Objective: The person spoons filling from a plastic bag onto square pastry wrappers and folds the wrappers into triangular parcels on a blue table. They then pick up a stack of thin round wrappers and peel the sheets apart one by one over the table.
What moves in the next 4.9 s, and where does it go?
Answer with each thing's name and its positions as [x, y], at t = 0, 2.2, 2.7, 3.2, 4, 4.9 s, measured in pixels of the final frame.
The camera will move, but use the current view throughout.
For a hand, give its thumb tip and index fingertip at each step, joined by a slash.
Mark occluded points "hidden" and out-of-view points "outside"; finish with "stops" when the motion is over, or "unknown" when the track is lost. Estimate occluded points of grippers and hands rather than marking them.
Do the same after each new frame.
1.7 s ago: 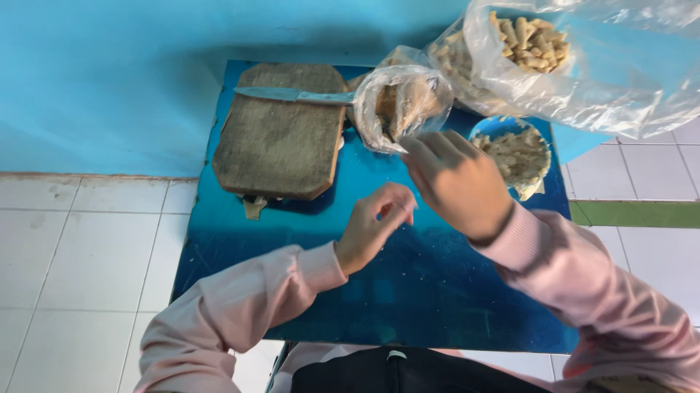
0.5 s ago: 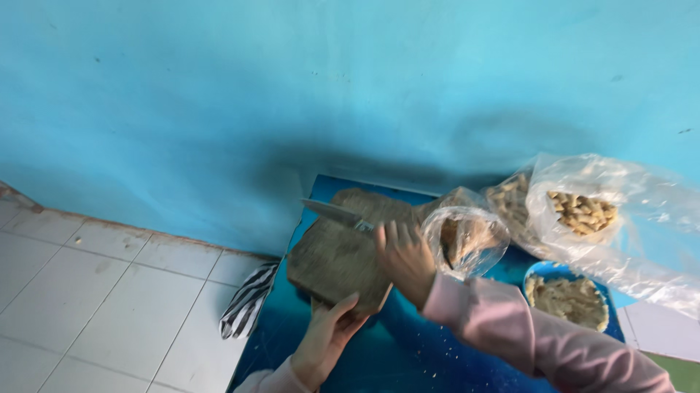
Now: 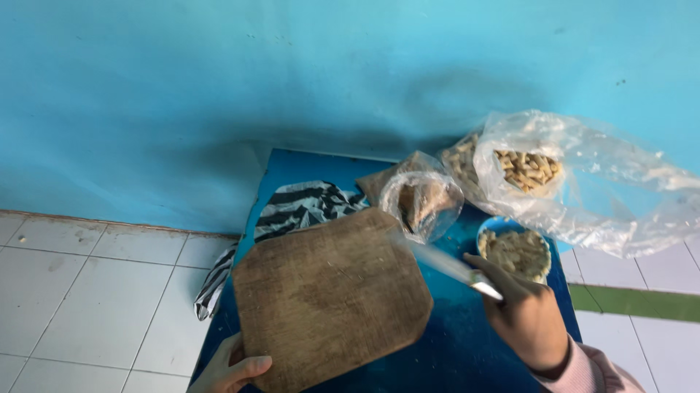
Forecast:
wooden cutting board: [331, 300] [418, 333] stops
kitchen knife: [459, 271] [477, 314] [469, 316] [423, 313] [431, 312] [431, 312]
black and white striped plastic bag: [306, 209] [306, 209] [306, 209] [306, 209] [310, 228] [331, 252]
right hand: [488, 293]/[474, 257] [484, 345]/[486, 308] [483, 350]/[481, 308] [429, 350]/[436, 314] [383, 263]/[371, 239] [401, 294]/[393, 280]

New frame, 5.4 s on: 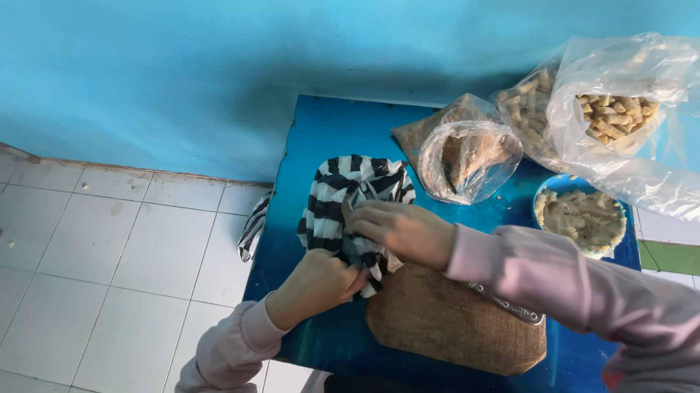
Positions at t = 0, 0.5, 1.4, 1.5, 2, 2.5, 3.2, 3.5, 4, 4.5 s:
black and white striped plastic bag: [352, 216] [359, 219] [367, 199] [368, 197] [354, 206] [359, 216] [361, 214] [359, 214] stops
stack of round wrappers: [348, 210] [351, 217] [383, 159] [384, 158] [364, 182] [369, 193] [374, 197] [370, 193] [375, 195] [370, 204]
left hand: [370, 279]/[343, 284] [358, 242]/[324, 210] [342, 234]/[336, 221] [346, 226]/[340, 207] [365, 184]/[353, 159] [375, 205]/[369, 178] [369, 205]/[367, 176] [371, 208]/[366, 178] [367, 202]/[363, 174] [358, 197]/[355, 190]
right hand: [375, 234]/[357, 220] [363, 231]/[356, 198] [361, 147]/[364, 151] [365, 141]/[366, 145] [356, 176]/[354, 161] [373, 226]/[377, 180] [379, 204]/[377, 175] [376, 211]/[376, 178] [378, 204]/[384, 175] [377, 198]/[377, 184]

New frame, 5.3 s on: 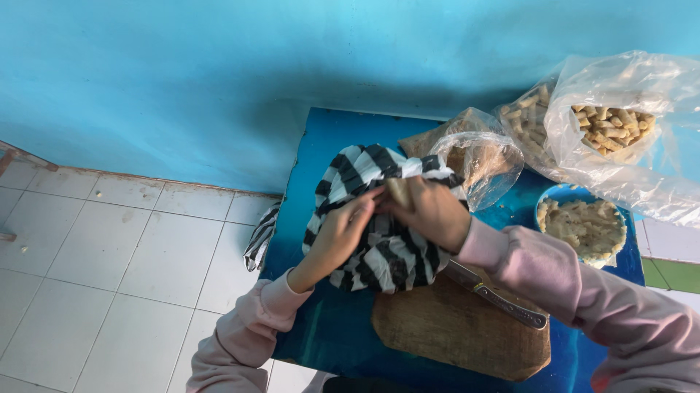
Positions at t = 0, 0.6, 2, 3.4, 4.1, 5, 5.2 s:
kitchen knife: [478, 287] [478, 287] [478, 287] hidden [461, 218] [392, 216] [392, 216]
black and white striped plastic bag: [381, 221] [394, 198] [375, 137] stops
stack of round wrappers: [398, 193] [413, 170] [512, 211] [414, 264] [413, 268] [458, 263] [454, 256]
left hand: [373, 209]/[379, 188] [359, 235]/[364, 218] [385, 123]/[364, 119] [373, 229]/[418, 238] [369, 228]/[422, 239] [392, 219]/[452, 213] [392, 216]/[454, 216]
right hand: [385, 203]/[402, 184] [426, 136]/[423, 134] [533, 219]/[563, 226] [458, 321]/[461, 278] [491, 238]/[477, 212] [480, 344]/[470, 311] [485, 328]/[471, 298]

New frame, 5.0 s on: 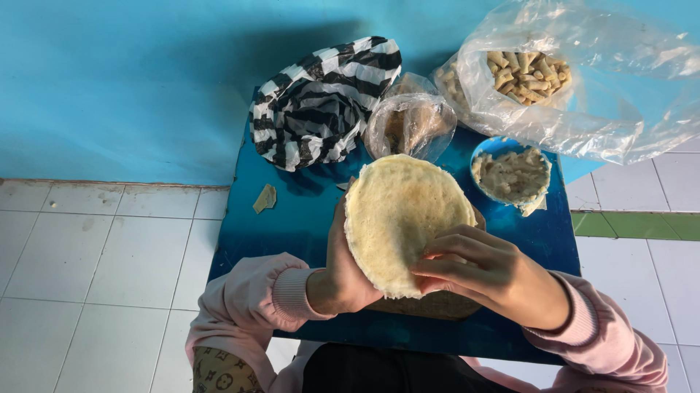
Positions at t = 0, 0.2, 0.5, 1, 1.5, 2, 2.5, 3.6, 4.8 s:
stack of round wrappers: [407, 224] [404, 218] [401, 214] [422, 193] [437, 181] [440, 195] [438, 212] [412, 231] [400, 275]
single thin round wrapper: hidden hidden hidden hidden hidden hidden hidden [403, 195] [445, 196]
left hand: [343, 189]/[401, 178] [343, 187]/[404, 182] [348, 186]/[403, 181] [377, 173]/[425, 177] [418, 230]/[431, 195] [425, 244]/[436, 199] [428, 250]/[437, 217] [404, 244]/[411, 215] [367, 283]/[383, 268]
right hand: [431, 295]/[418, 265] [436, 281]/[419, 254] [431, 277]/[418, 255] [441, 236]/[433, 221] [436, 240]/[435, 216] [449, 232]/[452, 222] [438, 232]/[437, 217] [419, 203]/[419, 197] [463, 146]/[467, 138]

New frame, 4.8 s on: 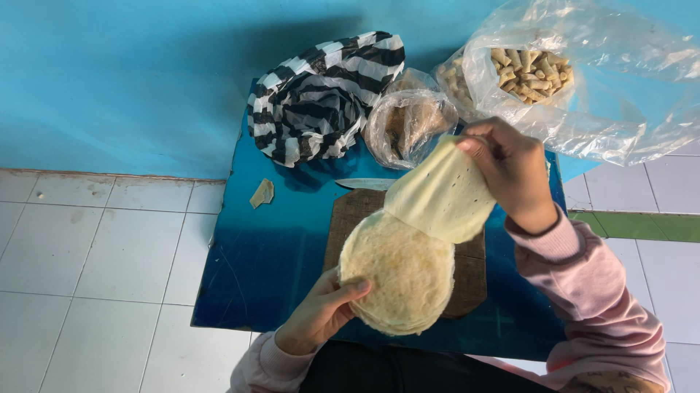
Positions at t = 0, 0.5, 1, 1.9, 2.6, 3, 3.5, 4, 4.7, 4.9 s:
stack of round wrappers: [397, 272] [318, 247] [345, 252] [397, 235] [399, 231] [400, 241] [396, 241] [393, 241] [403, 238] [404, 240]
single thin round wrapper: [443, 194] [440, 221] [417, 255] hidden hidden hidden hidden hidden hidden hidden
left hand: [363, 280]/[380, 265] [292, 272]/[301, 246] [316, 270]/[327, 247] [355, 245]/[386, 227] [375, 248]/[409, 230] [388, 266]/[414, 246] [384, 259]/[410, 242] [372, 264]/[408, 244] [385, 271]/[407, 242] [398, 282]/[414, 249]
right hand: [463, 144]/[467, 136] [424, 202]/[428, 193] [412, 224]/[416, 211] [440, 236]/[427, 212] [415, 278]/[418, 252] [407, 293]/[407, 278] [405, 291]/[407, 270] [402, 294]/[404, 279] [405, 278]/[411, 259] [407, 289]/[408, 267]

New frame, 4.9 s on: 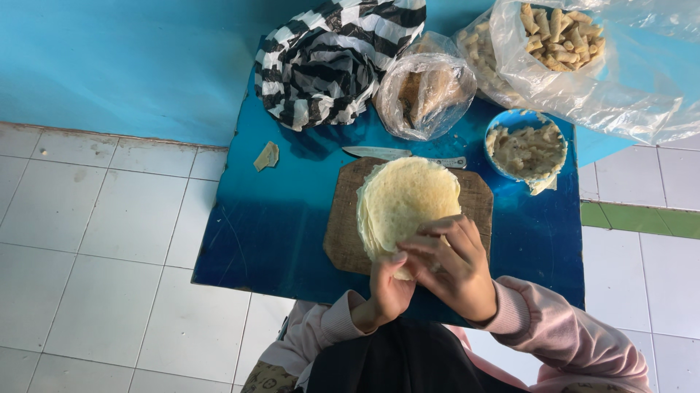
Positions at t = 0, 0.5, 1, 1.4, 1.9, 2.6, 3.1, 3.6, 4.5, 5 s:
stack of round wrappers: [408, 215] [401, 217] [406, 220] [408, 225] [406, 223] [389, 221] [398, 228] [388, 222] [355, 213] [347, 213]
single thin round wrapper: hidden hidden hidden [421, 205] [421, 201] [402, 208] [413, 212] [415, 211] [426, 189] [437, 187]
left hand: [398, 257]/[417, 226] [393, 256]/[412, 229] [397, 257]/[421, 241] [390, 257]/[411, 228] [379, 238]/[396, 217] [367, 237]/[384, 212] [369, 242]/[396, 212] [344, 241]/[368, 205] [315, 246]/[330, 205] [304, 248]/[316, 206]
right hand: [408, 263]/[411, 241] [412, 256]/[406, 238] [409, 262]/[411, 245] [417, 250]/[421, 236] [414, 250]/[410, 226] [412, 222]/[407, 210] [417, 205]/[424, 202] [436, 196]/[443, 196] [468, 175]/[475, 174] [491, 161]/[498, 161]

